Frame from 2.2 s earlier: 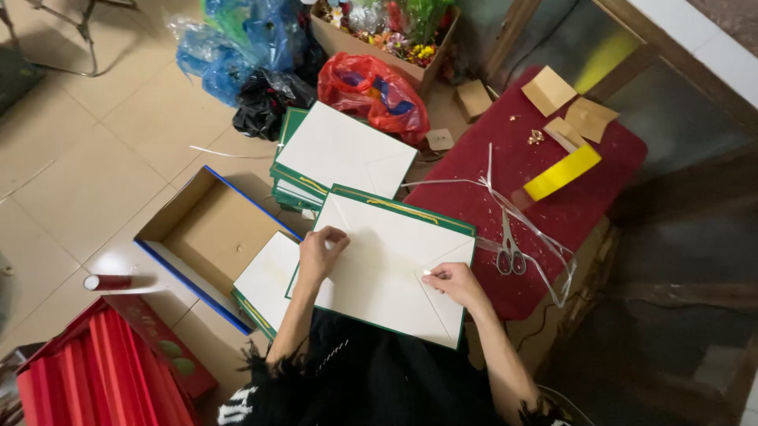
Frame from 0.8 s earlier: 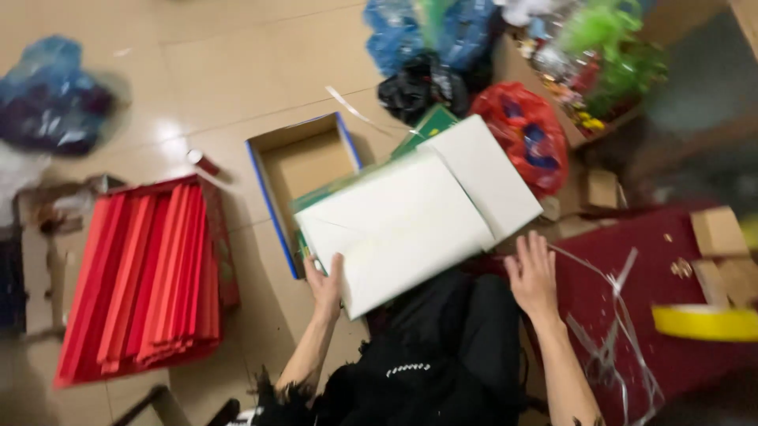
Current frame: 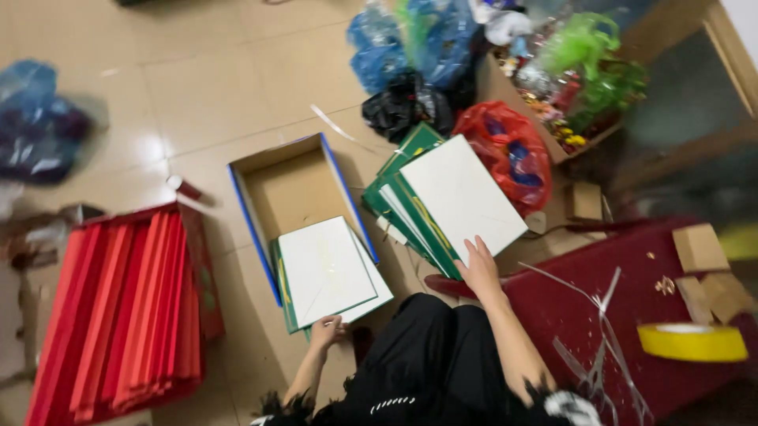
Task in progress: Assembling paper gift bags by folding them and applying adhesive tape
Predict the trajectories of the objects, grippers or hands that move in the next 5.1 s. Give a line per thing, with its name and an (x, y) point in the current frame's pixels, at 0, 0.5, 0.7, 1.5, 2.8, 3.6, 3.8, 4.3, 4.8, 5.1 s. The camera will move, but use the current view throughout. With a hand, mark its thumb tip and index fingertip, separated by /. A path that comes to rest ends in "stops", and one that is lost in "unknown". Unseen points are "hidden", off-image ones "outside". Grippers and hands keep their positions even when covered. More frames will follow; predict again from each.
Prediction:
white and green paper gift bag: (459, 204) (459, 211) (461, 199) (488, 364) (500, 355) stops
yellow tape roll: (692, 342) (692, 342) (692, 342) (692, 342) (648, 351) (653, 352) (658, 352) (695, 354) (736, 383) (731, 380)
metal scissors: (598, 388) (598, 388) (598, 388) (598, 388) (598, 388) outside outside (657, 374) (683, 395) outside
left hand: (342, 316)/(341, 317) (379, 272)/(377, 267) (403, 253)/(401, 251) (410, 343)/(421, 303) (617, 371)/(610, 369) (621, 352)/(612, 349) (624, 354)/(615, 349) (606, 367)/(583, 372) (577, 367)/(559, 374) (581, 362)/(562, 367)
right hand: (453, 263)/(465, 240) (442, 272)/(460, 237) (453, 248)/(451, 234) outside (634, 410)/(610, 396) outside outside (648, 387)/(658, 374) (673, 401)/(682, 391) outside

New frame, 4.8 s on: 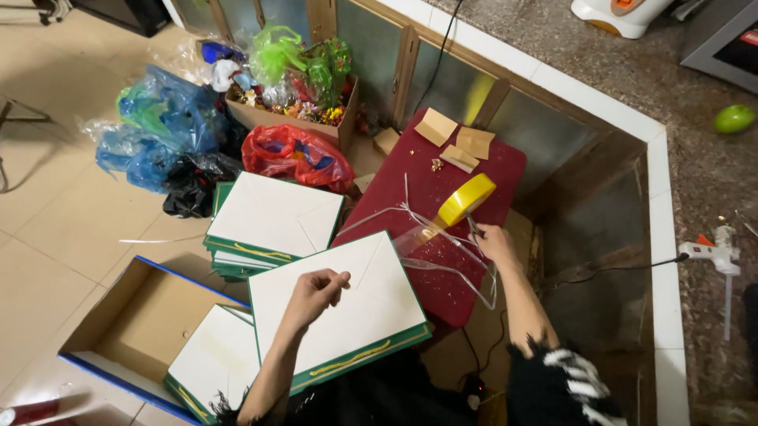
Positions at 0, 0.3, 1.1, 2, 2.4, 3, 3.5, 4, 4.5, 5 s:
white and green paper gift bag: (339, 311) (339, 311) (339, 311) (339, 311) (339, 311) (339, 311) (330, 312) (327, 309) (195, 302) (201, 387)
metal scissors: (474, 230) (466, 272) (439, 267) stops
left hand: (348, 275)/(346, 289) (346, 270)/(343, 283) (335, 273)/(334, 248) (260, 244)/(289, 262) (200, 298)/(251, 292) (285, 310)/(279, 315) (283, 316)/(268, 313) (285, 322)/(262, 305) (177, 357)/(164, 368) (237, 395)/(248, 393)
right hand: (471, 238)/(473, 227) (473, 288)/(469, 280) (429, 279)/(439, 273) (320, 329)/(321, 288) (369, 295)/(362, 290) (378, 280)/(380, 274) (367, 285)/(374, 275) (376, 290)/(378, 271) (357, 261)/(360, 240) (353, 278)/(351, 261)

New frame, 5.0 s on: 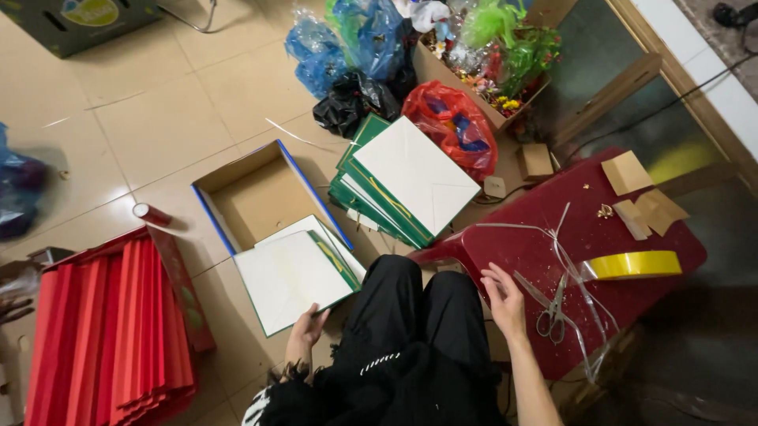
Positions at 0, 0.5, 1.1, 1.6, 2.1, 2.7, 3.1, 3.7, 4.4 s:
white and green paper gift bag: (295, 280) (305, 244) (310, 237) stops
white and green paper gift bag: (413, 178) (413, 178) (423, 172) (429, 167) (458, 260) (466, 314) (474, 310) stops
yellow tape roll: (632, 265) (632, 265) (632, 265) (632, 265) (632, 265) (632, 265) (632, 265) (629, 264) (655, 261)
metal scissors: (553, 314) (553, 314) (553, 314) (553, 314) (553, 314) (555, 303) (560, 304) (565, 342) (626, 294)
left hand: (314, 304)/(321, 308) (346, 284)/(339, 287) (440, 243)/(430, 208) (432, 210)/(428, 206) (485, 329)/(479, 310) (467, 319)/(468, 299) (514, 302)/(516, 282) (579, 274)/(575, 260) (561, 285)/(543, 293)
right hand: (486, 283)/(490, 265) (492, 276)/(493, 266) (488, 263)/(497, 250) (490, 261)/(495, 251) (488, 273)/(490, 255) (544, 321)/(569, 310) (557, 333)/(563, 315) (564, 368)/(572, 342) (622, 306)/(626, 293)

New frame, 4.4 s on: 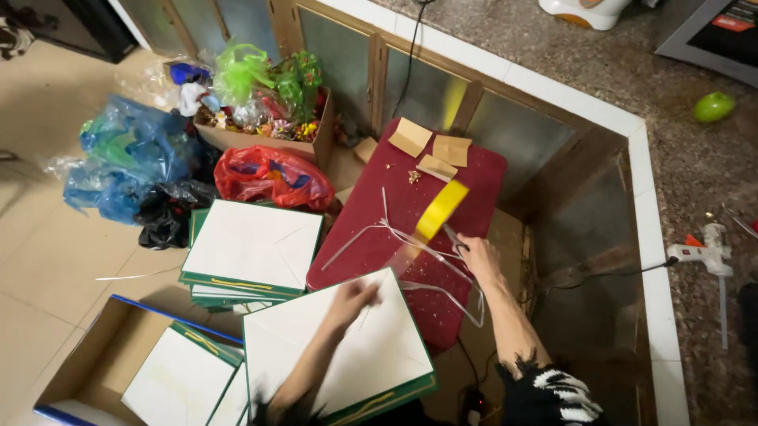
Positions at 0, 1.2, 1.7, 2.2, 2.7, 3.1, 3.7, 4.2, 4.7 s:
metal scissors: (455, 239) (438, 267) (420, 269) (403, 264) (423, 275) stops
left hand: (381, 286)/(376, 301) (345, 304)/(342, 315) (345, 306)/(342, 317) (326, 312)/(323, 320) (233, 373)/(234, 381) (270, 370)/(272, 350) (187, 355)/(249, 323) (264, 358)/(254, 351) (271, 364)/(259, 354)
right hand: (459, 250)/(455, 238) (428, 268)/(429, 280) (425, 287)/(426, 272) (411, 289)/(414, 270) (429, 299)/(439, 277) (356, 363)/(351, 308) (373, 326)/(368, 322) (387, 340)/(381, 330) (382, 324)/(385, 319)

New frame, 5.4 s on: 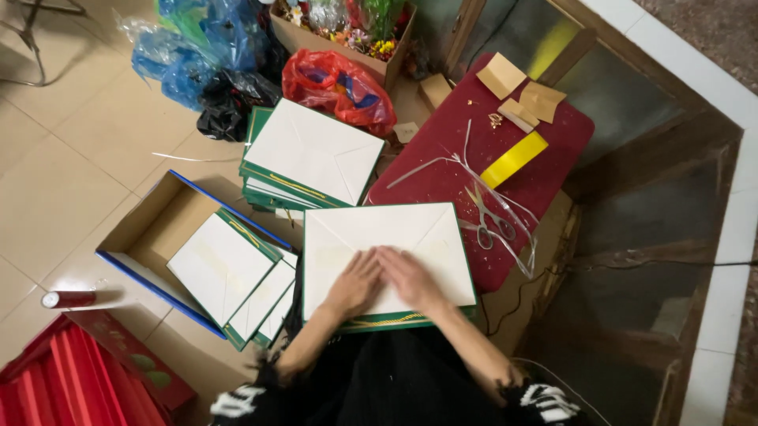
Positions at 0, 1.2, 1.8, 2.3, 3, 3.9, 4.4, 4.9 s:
white and green paper gift bag: (387, 265) (212, 249) (215, 272) (226, 249) stops
white and green paper gift bag: (313, 154) (313, 154) (313, 154) (308, 161) (313, 157) (375, 284) (376, 274) (376, 274)
left hand: (386, 281)/(388, 261) (229, 305)/(217, 303) (287, 256)/(282, 257) (364, 207)/(339, 176) (322, 184)/(318, 159) (419, 264)/(417, 241) (458, 188)/(449, 190) (490, 190)/(490, 191)
right hand: (381, 270)/(373, 255) (406, 235)/(407, 213) (400, 209)/(401, 197) (395, 209)/(396, 197) (392, 197)/(392, 186) (489, 235)/(504, 219) (503, 239)/(504, 221) (498, 244)/(501, 220)

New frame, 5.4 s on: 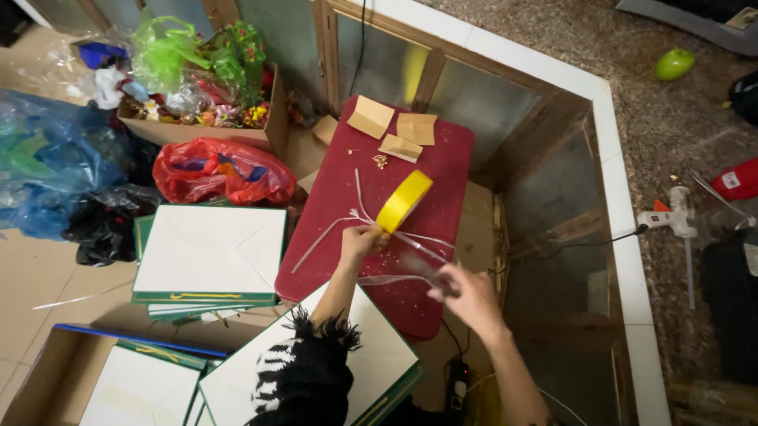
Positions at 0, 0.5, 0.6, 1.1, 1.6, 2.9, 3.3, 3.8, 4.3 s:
yellow tape roll: (404, 201) (396, 206) (408, 200) (421, 187) (407, 195) stops
metal scissors: (429, 275) (414, 227) (421, 227) (434, 219) (436, 281) (390, 255) (387, 272) stops
left hand: (381, 228)/(379, 230) (377, 245)/(377, 250) (363, 268)/(364, 270) (294, 316)/(297, 318) (310, 315)/(311, 313) (253, 340)/(240, 305) (254, 340)/(263, 325) (188, 392)/(188, 382) (198, 401)/(196, 401)
right hand: (433, 294)/(437, 273) (414, 238)/(417, 233) (417, 238)/(420, 236) (425, 228)/(440, 239) (432, 292)/(430, 291) (411, 277)/(403, 263) (271, 366)/(278, 308) (314, 346)/(313, 335) (338, 334)/(333, 323)

